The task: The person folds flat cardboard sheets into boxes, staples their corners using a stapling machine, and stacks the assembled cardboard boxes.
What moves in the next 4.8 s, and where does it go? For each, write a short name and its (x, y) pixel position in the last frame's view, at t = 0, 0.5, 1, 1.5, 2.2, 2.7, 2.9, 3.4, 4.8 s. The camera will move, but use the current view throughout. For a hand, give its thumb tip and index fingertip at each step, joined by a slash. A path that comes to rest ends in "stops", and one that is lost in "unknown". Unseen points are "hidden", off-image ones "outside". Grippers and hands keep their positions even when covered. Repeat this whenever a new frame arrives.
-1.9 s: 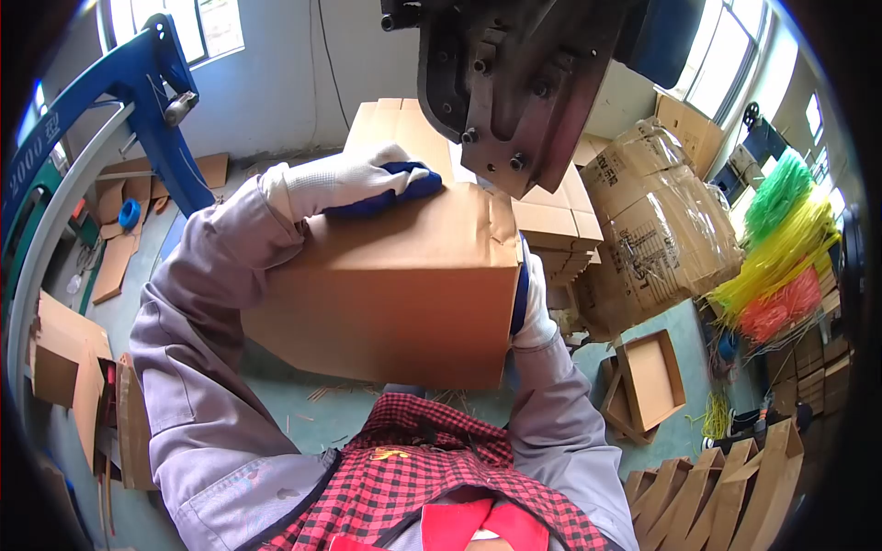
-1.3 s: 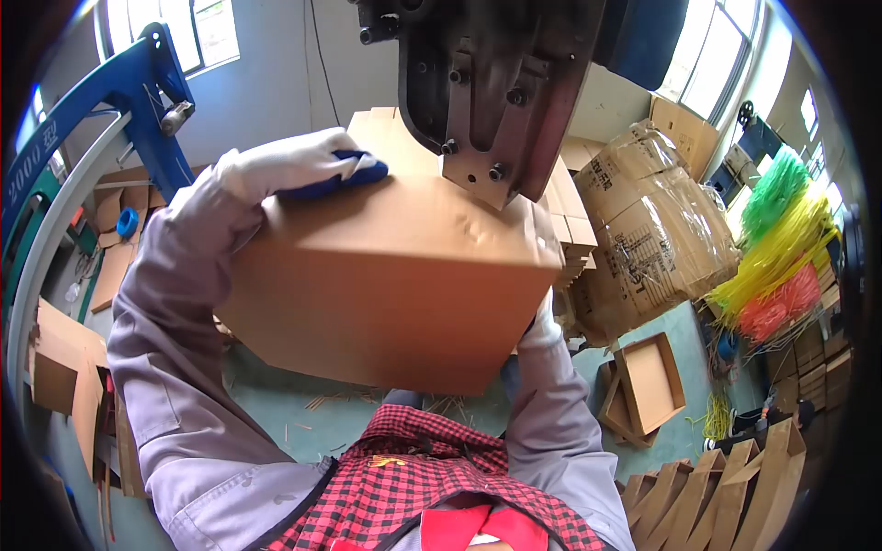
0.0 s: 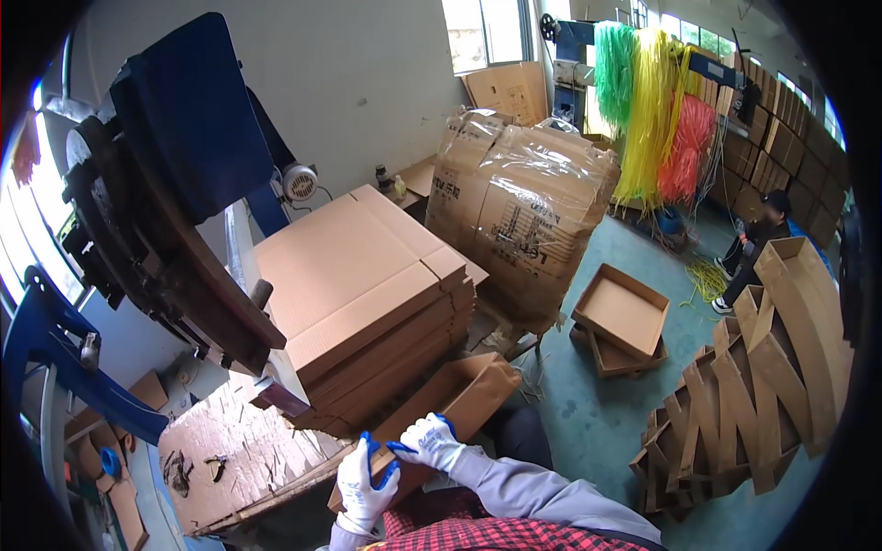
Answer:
brown cardboard tray box: (430, 420) (453, 404) (459, 411) (468, 414) (497, 411) (309, 498) (247, 530) (237, 485) (281, 442)
left hand: (395, 467)/(373, 440) (391, 483)/(367, 456) (383, 484)/(365, 458) (381, 489)/(365, 464) (352, 483)/(314, 462) (371, 499)/(302, 447) (375, 518)/(296, 454) (340, 469)/(244, 391) (302, 450)/(246, 382)
right hand: (393, 446)/(411, 441) (432, 397)/(450, 405) (447, 397)/(465, 409) (454, 403)/(472, 414) (486, 381)/(501, 390) (501, 357)/(511, 360) (478, 338)/(489, 344) (383, 265)/(429, 263) (331, 245)/(373, 231)

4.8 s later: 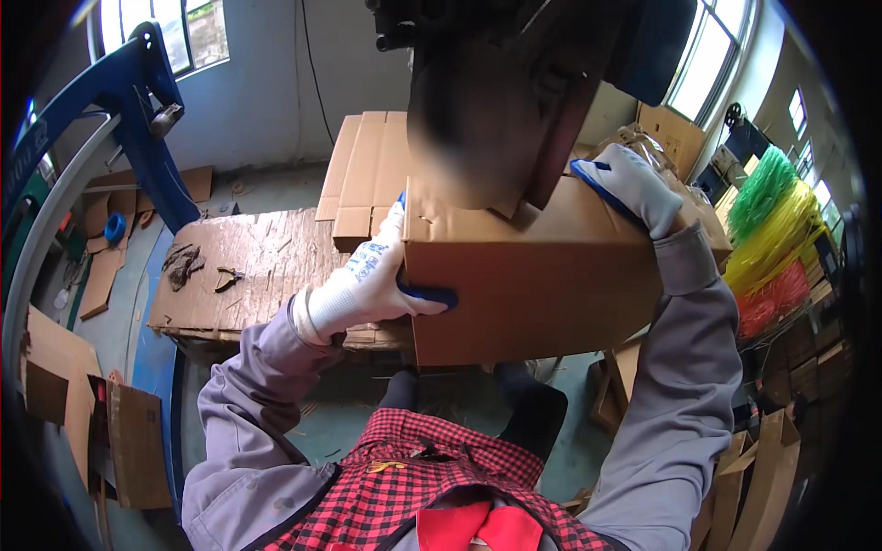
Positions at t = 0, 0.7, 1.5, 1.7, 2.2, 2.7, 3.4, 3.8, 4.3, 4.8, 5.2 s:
brown cardboard tray box: (537, 275) (526, 350) (652, 407) (651, 402) (657, 392) (668, 373) (647, 374) stops
left hand: (434, 303)/(428, 208) (452, 377)/(451, 298) (511, 314)/(525, 265) (512, 277)/(524, 238) (517, 264)/(532, 237) (512, 261)/(530, 238) (514, 261)/(531, 238) (511, 261)/(525, 232) stops
right hand: (579, 159)/(603, 173) (621, 346)/(609, 315) (659, 406)/(660, 400) (656, 398)/(656, 396) (658, 380)/(658, 382) (663, 359)/(667, 358) (598, 382)/(607, 378) (675, 261)/(703, 251) (725, 302)/(745, 306) (731, 315)/(747, 323) (676, 199)/(692, 186)

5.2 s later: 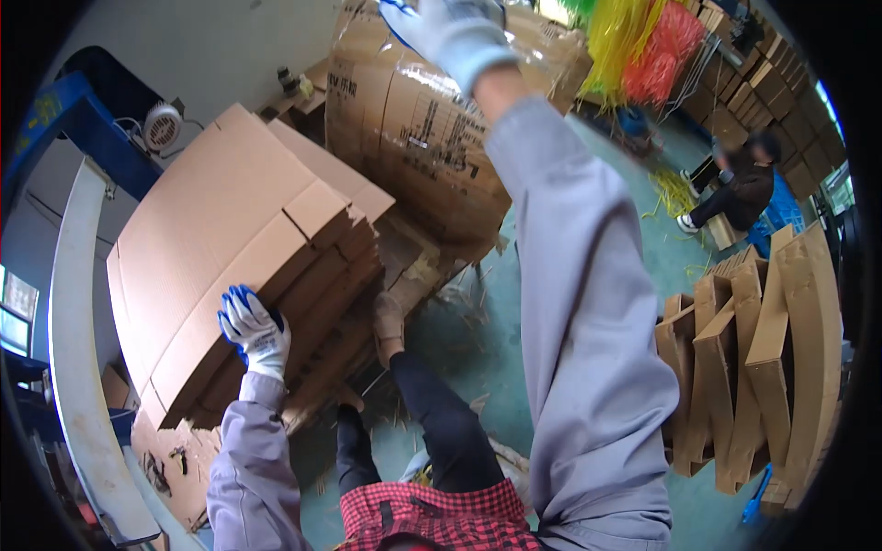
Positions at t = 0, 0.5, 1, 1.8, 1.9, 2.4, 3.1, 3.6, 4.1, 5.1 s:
foldable brown cardboard box blank: (218, 248) (218, 248) (217, 243) (238, 336) (235, 380) (236, 528) (282, 498) (291, 505) (288, 522) (269, 499)
left hand: (271, 314)/(248, 287) (273, 318)/(242, 290) (248, 313)/(208, 282) (249, 505)/(205, 479) outside/(196, 544) unknown
right hand: (396, 24)/outside (372, 287)/(364, 251) (295, 80)/(312, 17) (373, 408)/(335, 372) (342, 463)/(298, 449) outside (327, 515)/(323, 491) (296, 539)/(300, 530) outside (282, 507)/(281, 487)

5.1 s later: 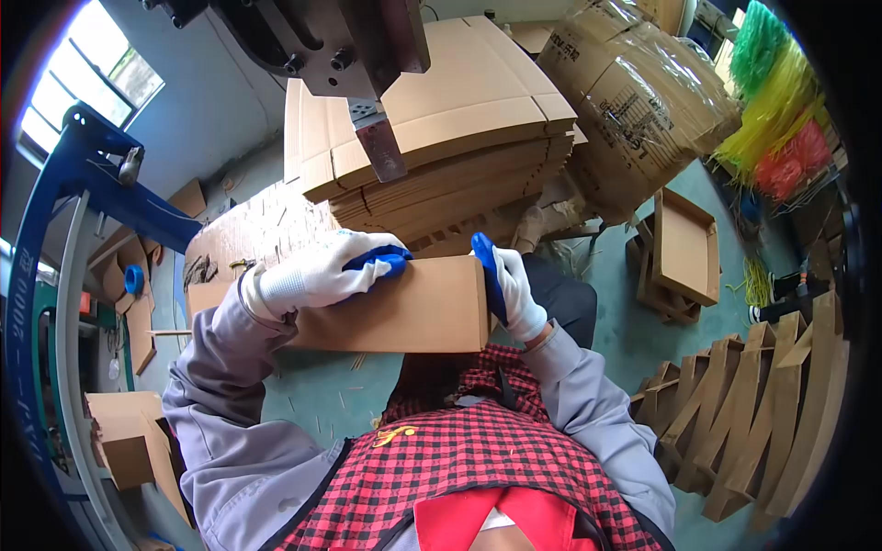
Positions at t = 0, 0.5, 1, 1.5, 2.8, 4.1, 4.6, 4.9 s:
foldable brown cardboard box blank: (372, 306) (372, 298) (374, 298) (395, 301) (331, 279) (308, 248) (332, 207) (339, 227)
left hand: (381, 271)/(402, 255) (377, 268)/(392, 257) (361, 267)/(372, 259) (363, 261)/(369, 252) (319, 233)/(327, 230) (279, 140)/(285, 126) (253, 107)/(258, 96) (239, 176)/(244, 165)
right hand: (474, 260)/(470, 251) (472, 248)/(468, 244) (466, 265)/(459, 268) (473, 262)/(470, 257) (449, 244)/(445, 210) (434, 189)/(428, 158) (457, 166)/(463, 151) (468, 202)/(472, 187)

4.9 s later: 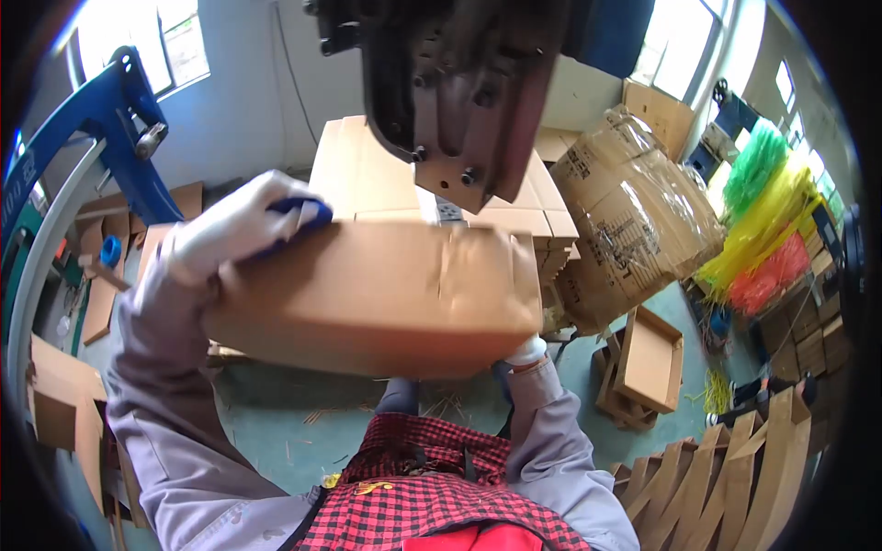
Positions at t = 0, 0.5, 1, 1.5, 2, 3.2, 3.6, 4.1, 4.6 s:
foldable brown cardboard box blank: (372, 292) (387, 378) (406, 358) (397, 380) (407, 398) (462, 367) (489, 361) (505, 327) (515, 275)
left hand: (309, 215)/(312, 205) (427, 378)/(429, 349) (209, 339)/(192, 322) (249, 342)/(240, 323) (281, 376)/(270, 350) (356, 395)/(355, 348) (336, 366)/(335, 316) (390, 357)/(369, 272) (464, 336)/(416, 228)
right hand: (480, 298)/(485, 285) (423, 412)/(429, 391) (468, 386)/(471, 387) (461, 404)/(462, 395) (400, 408)/(411, 393) (510, 340)/(514, 336) (522, 324)/(528, 321) (570, 293)/(567, 292) (587, 241)/(595, 261)

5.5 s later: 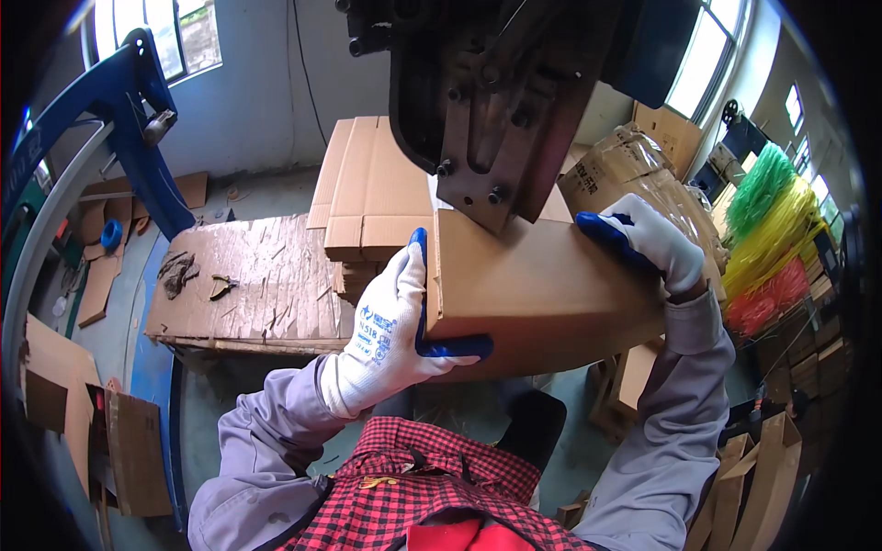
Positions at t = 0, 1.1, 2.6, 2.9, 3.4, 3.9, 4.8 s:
foldable brown cardboard box blank: (537, 289) (525, 285) (502, 295) (504, 311) (518, 349) (488, 336) (394, 385)
left hand: (465, 350)/(441, 240) (462, 304)/(438, 204) (406, 311)/(390, 217) (395, 365)/(374, 263) (329, 398)/(313, 348) (330, 385)/(343, 359) (350, 439)/(366, 417)
right hand: (590, 223)/(609, 246) (573, 190)/(591, 218) (549, 184)/(576, 199) (554, 243)/(587, 269) (645, 328)/(635, 347) (617, 340)/(608, 330) (491, 430)/(482, 393)

